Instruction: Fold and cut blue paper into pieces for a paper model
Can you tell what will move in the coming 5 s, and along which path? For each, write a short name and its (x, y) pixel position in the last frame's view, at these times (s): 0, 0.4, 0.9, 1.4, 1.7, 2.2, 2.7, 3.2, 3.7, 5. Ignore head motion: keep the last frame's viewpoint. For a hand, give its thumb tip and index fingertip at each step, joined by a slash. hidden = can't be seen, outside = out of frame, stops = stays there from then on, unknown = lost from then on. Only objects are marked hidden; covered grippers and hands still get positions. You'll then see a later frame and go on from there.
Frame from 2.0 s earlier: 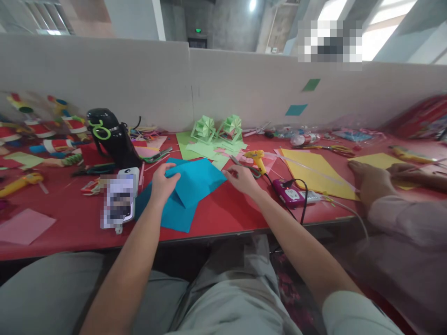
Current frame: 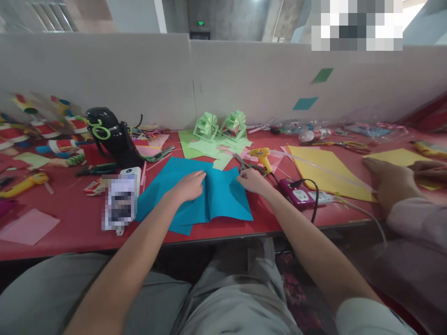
blue paper sheet: (211, 194) (211, 196) (210, 196) (212, 191) (213, 189) (217, 188) (218, 187) (218, 182) (219, 182) (219, 178)
left hand: (201, 184)/(207, 174) (202, 180)/(205, 171) (202, 179)/(204, 171) (200, 174)/(200, 168) (199, 180)/(201, 173) (201, 178)/(199, 170) (200, 179)/(200, 170) (196, 174)/(198, 169) (197, 177)/(199, 170) (195, 179)/(196, 171)
right hand: (239, 179)/(242, 183) (240, 178)/(242, 182) (241, 180)/(243, 185) (236, 178)/(242, 185) (231, 173)/(239, 183) (234, 175)/(237, 180) (235, 177)/(239, 182) (232, 174)/(240, 184) (235, 178)/(240, 186) (234, 181)/(241, 189)

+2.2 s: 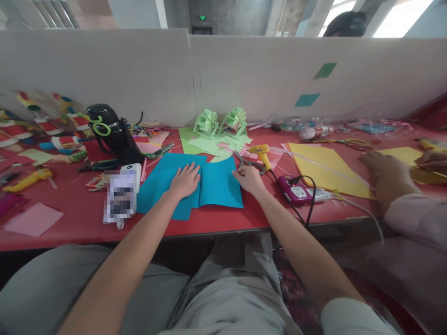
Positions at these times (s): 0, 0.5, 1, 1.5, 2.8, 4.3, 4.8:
blue paper sheet: (215, 184) (217, 184) (216, 178) (217, 179) (217, 175) (211, 170) (210, 181)
right hand: (233, 172)/(235, 176) (233, 174)/(237, 179) (230, 170)/(238, 181) (234, 175)/(239, 182) (233, 177)/(239, 185) (229, 180)/(229, 178) (222, 173)/(209, 164)

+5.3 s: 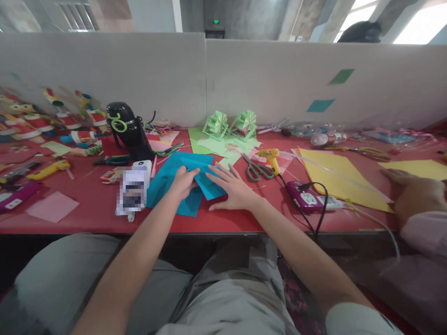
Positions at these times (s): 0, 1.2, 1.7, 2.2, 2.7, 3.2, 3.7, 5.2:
blue paper sheet: (214, 182) (221, 177) (222, 182) (223, 182) (225, 182) stops
left hand: (203, 167)/(196, 167) (208, 167)/(201, 164) (206, 164)/(202, 163) (202, 163)/(196, 160) (204, 163)/(196, 162) (203, 163)/(194, 157) (200, 162)/(192, 161) (203, 162)/(193, 162)
right hand: (214, 203)/(205, 173) (226, 169)/(228, 171) (228, 172)/(226, 160) (228, 169)/(227, 164) (227, 169)/(227, 166) stops

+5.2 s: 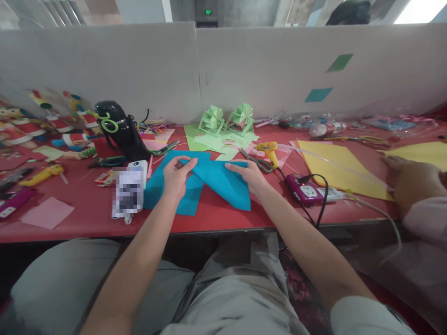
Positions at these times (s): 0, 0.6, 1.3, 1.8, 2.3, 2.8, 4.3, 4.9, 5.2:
left hand: (198, 160)/(189, 160) (194, 160)/(189, 157) (191, 161)/(187, 157) (188, 157)/(185, 155) (200, 162)/(196, 162) (193, 156)/(191, 165) (199, 160)/(198, 167) (196, 161)/(194, 162) (206, 169)/(201, 158)
right hand: (226, 165)/(226, 163) (227, 164)/(228, 165) (229, 164)/(229, 163) (228, 164)/(229, 165) (230, 162)/(231, 162) (228, 163)/(229, 162) (228, 162)/(230, 161) (233, 158)/(234, 158) (233, 159)/(234, 159)

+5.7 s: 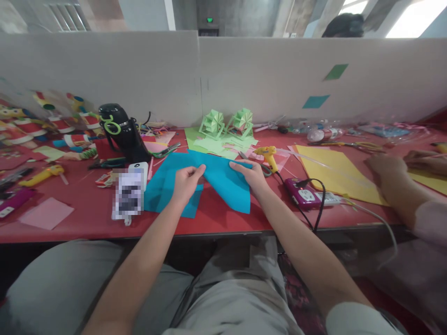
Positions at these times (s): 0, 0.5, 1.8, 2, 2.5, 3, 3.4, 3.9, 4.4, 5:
blue paper sheet: (227, 181) (226, 174) (230, 169) (230, 169) (230, 165) (227, 173) (227, 177) (226, 181) stops
left hand: (207, 165)/(203, 177) (217, 170)/(210, 182) (234, 186)/(227, 188) (233, 186)/(222, 190) (228, 181)/(222, 185) (222, 176)/(216, 182) (218, 171)/(211, 181) (214, 169)/(204, 178) (202, 164)/(198, 167) (199, 161)/(196, 168)
right hand: (231, 163)/(232, 163) (234, 161)/(235, 161) (242, 154)/(242, 155) (242, 155)/(242, 156) (244, 154)/(244, 154) (236, 160)/(237, 160) (234, 161)/(234, 161) (232, 164)/(233, 163) (231, 165)/(231, 164) (229, 166)/(230, 165)

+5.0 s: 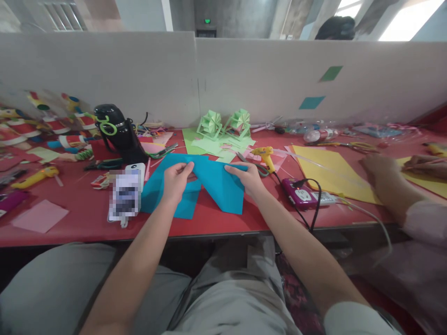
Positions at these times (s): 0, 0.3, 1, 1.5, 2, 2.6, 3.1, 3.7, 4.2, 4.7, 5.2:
blue paper sheet: (221, 183) (221, 184) (221, 185) (220, 185) (221, 185) (219, 185) (220, 184) (219, 186) (220, 186) (223, 183) (224, 173)
left hand: (196, 162)/(193, 169) (195, 164)/(188, 170) (187, 160)/(186, 165) (182, 157)/(185, 163) (210, 173)/(201, 177) (201, 166)/(194, 180) (193, 162)/(190, 172) (189, 161)/(188, 163) (186, 160)/(188, 161) (204, 168)/(200, 174) (222, 180)/(214, 185)
right hand: (226, 167)/(227, 166) (225, 168)/(226, 167) (225, 168)/(226, 167) (224, 169)/(225, 167) (225, 167)/(226, 166) (225, 167)/(225, 166) (225, 168)/(226, 167) (223, 169)/(224, 168) (222, 170)/(224, 169) (227, 166)/(228, 165) (234, 160)/(235, 160)

